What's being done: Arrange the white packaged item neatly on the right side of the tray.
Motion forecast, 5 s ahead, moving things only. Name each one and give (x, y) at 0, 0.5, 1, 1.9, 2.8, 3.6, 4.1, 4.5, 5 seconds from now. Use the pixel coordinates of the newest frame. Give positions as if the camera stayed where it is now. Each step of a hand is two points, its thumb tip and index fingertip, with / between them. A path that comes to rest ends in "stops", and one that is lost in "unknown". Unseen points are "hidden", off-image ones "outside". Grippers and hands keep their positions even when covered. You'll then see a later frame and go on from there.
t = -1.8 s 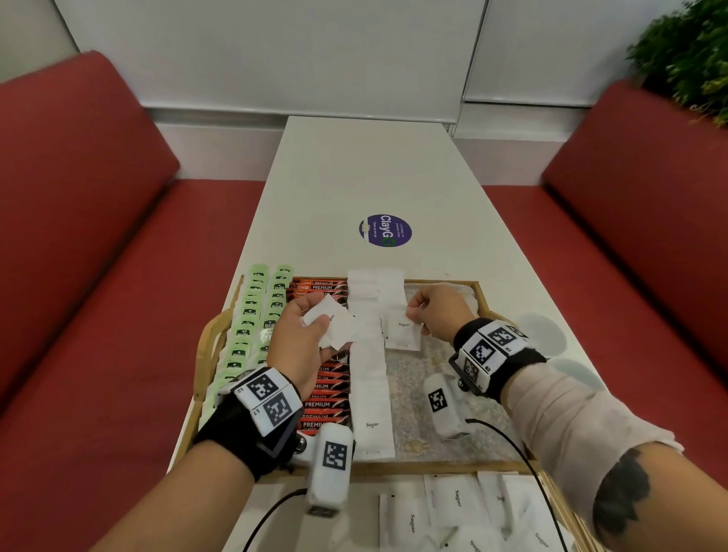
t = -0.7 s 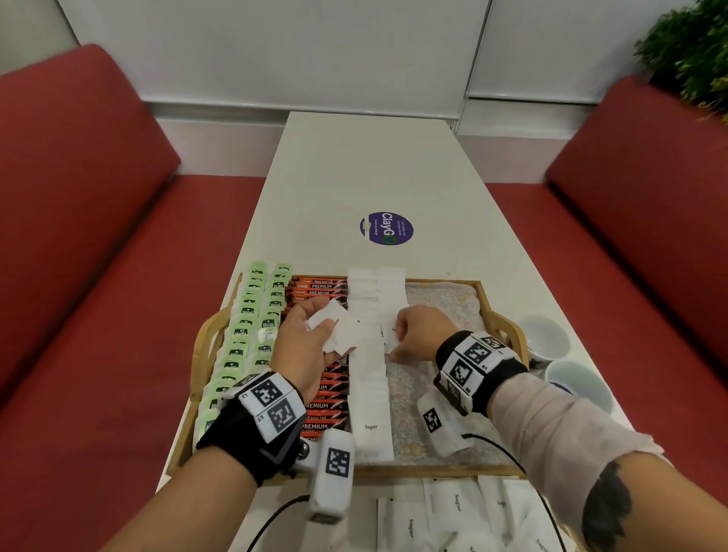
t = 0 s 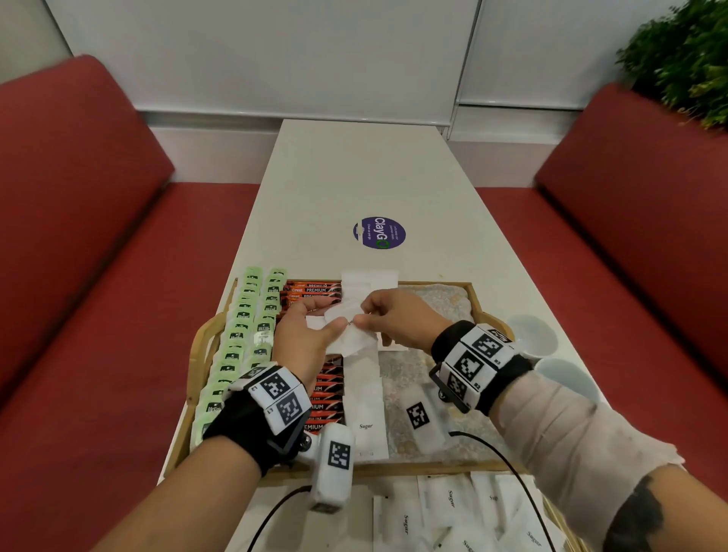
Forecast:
white sugar packet: (354, 328) (398, 317) (391, 339) (392, 351) hidden hidden hidden hidden hidden
white sugar packet: (330, 326) (335, 330) (334, 328) (352, 306) (394, 344) stops
left hand: (345, 317)/(333, 300) (320, 313)/(324, 289) (322, 312)/(321, 283) (337, 312)/(337, 298) (343, 326)/(346, 305) (357, 326)/(362, 310) (358, 331)/(363, 314) (380, 369)/(386, 353) (443, 502)/(445, 481)
right hand: (352, 316)/(367, 322) (411, 313)/(419, 317) (398, 336)/(408, 336) (380, 343)/(380, 324) (398, 343)/(408, 332) (394, 345)/(410, 357) (401, 345)/(422, 359) (431, 376)/(450, 386) (476, 524)/(496, 510)

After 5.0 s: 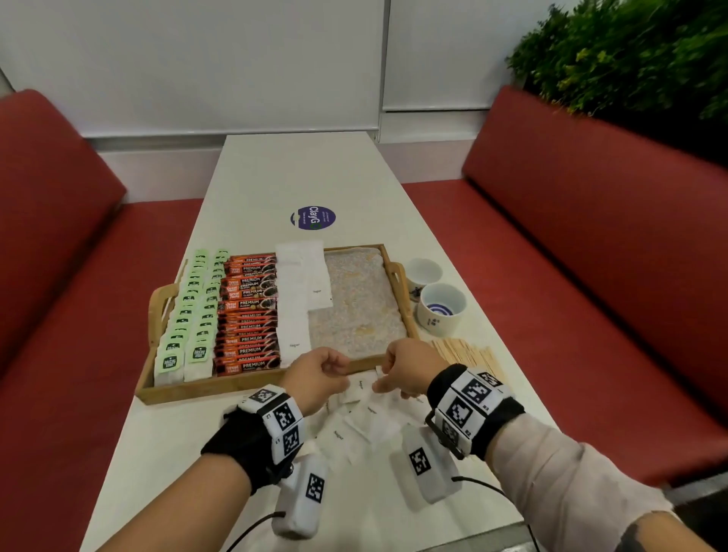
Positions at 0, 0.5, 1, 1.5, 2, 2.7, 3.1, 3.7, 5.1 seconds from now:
white sugar packet: hidden hidden hidden (359, 417) (353, 400) (338, 346) (329, 329) (340, 288) (319, 301)
white sugar packet: hidden hidden hidden hidden (327, 426) (323, 390) (333, 375) (295, 327) (271, 287)
left hand: (349, 380)/(348, 364) (350, 442)/(338, 403) (349, 442)/(342, 407) (346, 433)/(345, 412) (333, 400)/(339, 395) (307, 370)/(329, 365) (335, 364)/(344, 356) (296, 324)/(293, 304) (276, 280)/(265, 265)
right hand: (371, 388)/(386, 379) (370, 418)/(393, 402) (366, 425)/(382, 397) (357, 429)/(373, 402) (355, 414)/(366, 384) (341, 361)/(345, 331) (331, 344)/(332, 321) (346, 280)/(340, 278) (311, 270)/(320, 272)

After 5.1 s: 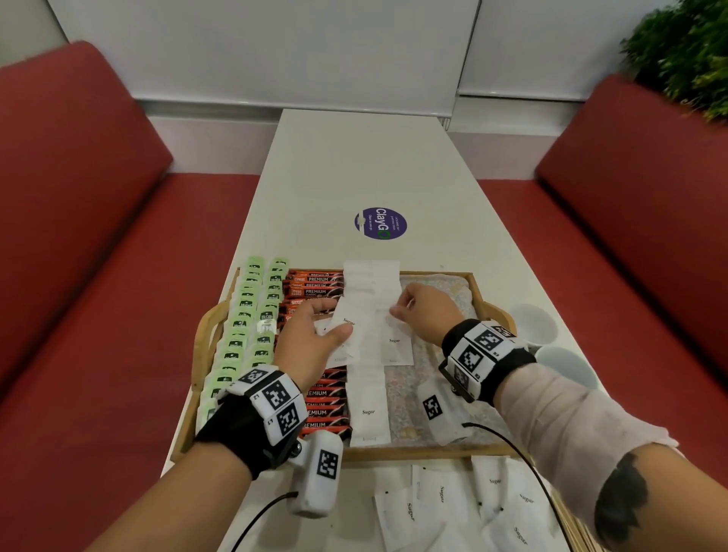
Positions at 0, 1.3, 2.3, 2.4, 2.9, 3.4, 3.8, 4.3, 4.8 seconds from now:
white sugar packet: (345, 330) (346, 325) (352, 328) (359, 328) (398, 330) (399, 356) stops
left hand: (352, 322)/(339, 300) (340, 316)/(340, 293) (352, 319)/(346, 297) (359, 319)/(348, 297) (361, 319)/(352, 295) (351, 320)/(347, 297) (352, 323)/(349, 300) (377, 347)/(378, 327) (462, 450)/(463, 430)
right hand: (390, 305)/(400, 308) (403, 341)/(405, 331) (389, 314)/(399, 311) (371, 326)/(382, 321) (404, 326)/(414, 334) (405, 351)/(415, 345) (404, 352)/(412, 353) (420, 351)/(434, 348) (530, 461)/(537, 453)

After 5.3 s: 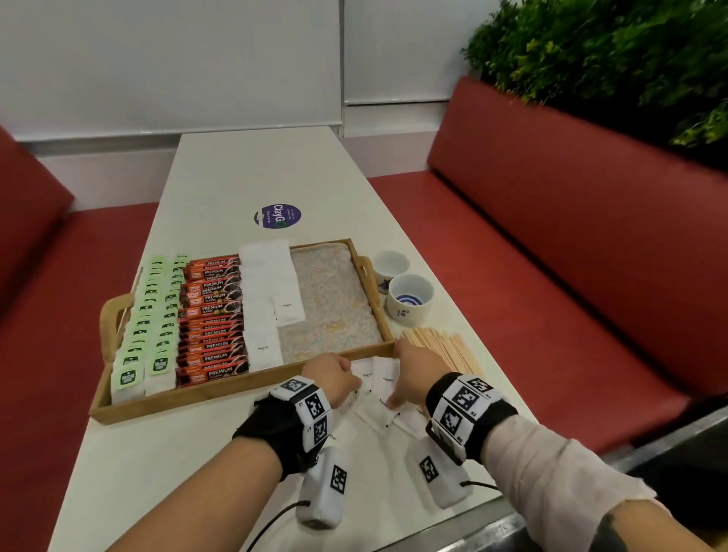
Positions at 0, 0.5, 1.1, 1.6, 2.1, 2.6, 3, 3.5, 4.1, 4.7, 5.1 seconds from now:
white sugar packet: hidden hidden hidden (346, 360) (312, 329) (297, 309) (294, 314) (293, 315) (283, 313) hidden hidden
white sugar packet: hidden hidden hidden hidden hidden hidden hidden hidden (252, 295) (296, 318) (291, 318)
white sugar packet: hidden (377, 376) (374, 369) (333, 324) (266, 313) (219, 292) (216, 289) (218, 291) (225, 282) (218, 289) (216, 290)
left hand: (359, 379)/(355, 374) (379, 394)/(367, 377) (375, 378)/(368, 365) (340, 337)/(343, 321) (263, 304)/(265, 298) (215, 289)/(216, 284) (213, 287)/(215, 281) (224, 289)/(226, 282) (237, 276)/(242, 269) (215, 283)/(221, 278) (213, 284)/(217, 278)
right hand: (386, 406)/(393, 355) (381, 407)/(385, 355) (378, 400)/(381, 356) (345, 358)/(366, 372) (310, 335)/(327, 338) (297, 311)/(313, 316) (292, 317)/(310, 320) (291, 315)/(313, 314) (262, 280)/(266, 286) (301, 303)/(307, 307) (293, 306)/(302, 306)

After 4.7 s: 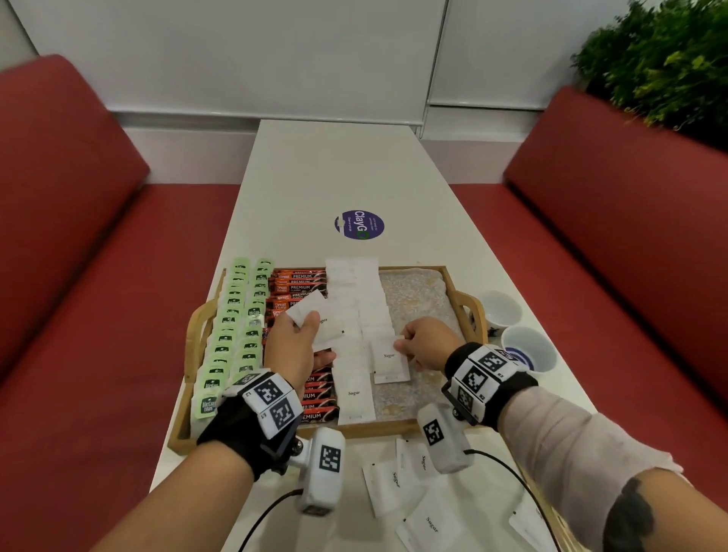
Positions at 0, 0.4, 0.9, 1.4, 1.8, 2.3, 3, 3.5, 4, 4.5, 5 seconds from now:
white sugar packet: hidden hidden hidden (357, 337) (391, 354) (386, 368) (390, 376) hidden hidden hidden hidden
white sugar packet: (313, 316) (310, 317) (315, 318) (330, 319) (332, 320) (330, 324) (365, 342) (392, 380) (386, 374) (389, 379) (389, 379)
left hand: (312, 310)/(316, 303) (309, 311)/(312, 303) (321, 314)/(322, 305) (347, 319)/(342, 311) (326, 313)/(328, 310) (327, 317)/(325, 317) (371, 342)/(354, 337) (355, 335)/(350, 330) (349, 332)/(347, 327) (360, 340)/(359, 335) (487, 444)/(484, 438)
right hand: (395, 342)/(406, 351) (385, 342)/(397, 346) (383, 344)/(399, 351) (356, 325)/(366, 332) (393, 343)/(403, 350) (387, 358)/(399, 353) (374, 342)/(383, 341) (397, 373)/(413, 371) (391, 367)/(405, 368) (402, 356)/(420, 362) (520, 438)/(530, 435)

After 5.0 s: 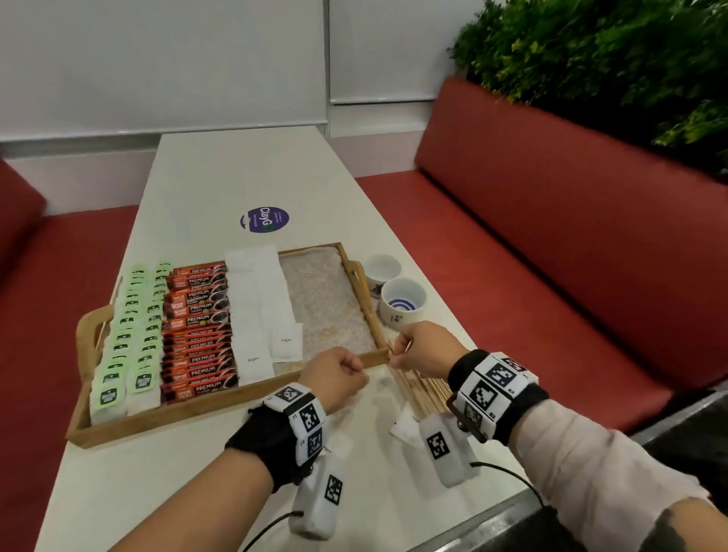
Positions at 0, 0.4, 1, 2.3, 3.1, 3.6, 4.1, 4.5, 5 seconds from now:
white sugar packet: hidden hidden hidden (367, 389) (286, 343) (284, 347) (284, 352) (284, 352) hidden
white sugar packet: hidden hidden (408, 415) (340, 402) (226, 336) (228, 333) (240, 329) (282, 334) (289, 356)
left hand: (367, 374)/(362, 369) (422, 432)/(393, 404) (405, 428)/(383, 417) (349, 398)/(349, 393) (224, 324)/(225, 323) (230, 323)/(227, 319) (231, 323)/(237, 317) (260, 330)/(260, 320) (255, 338)/(255, 326)
right hand: (391, 362)/(396, 358) (418, 382)/(427, 383) (438, 419)/(439, 419) (379, 391)/(397, 386) (299, 340)/(310, 342) (293, 343)/(310, 335) (281, 315)/(288, 315) (283, 332)/(288, 326) (287, 348)/(296, 334)

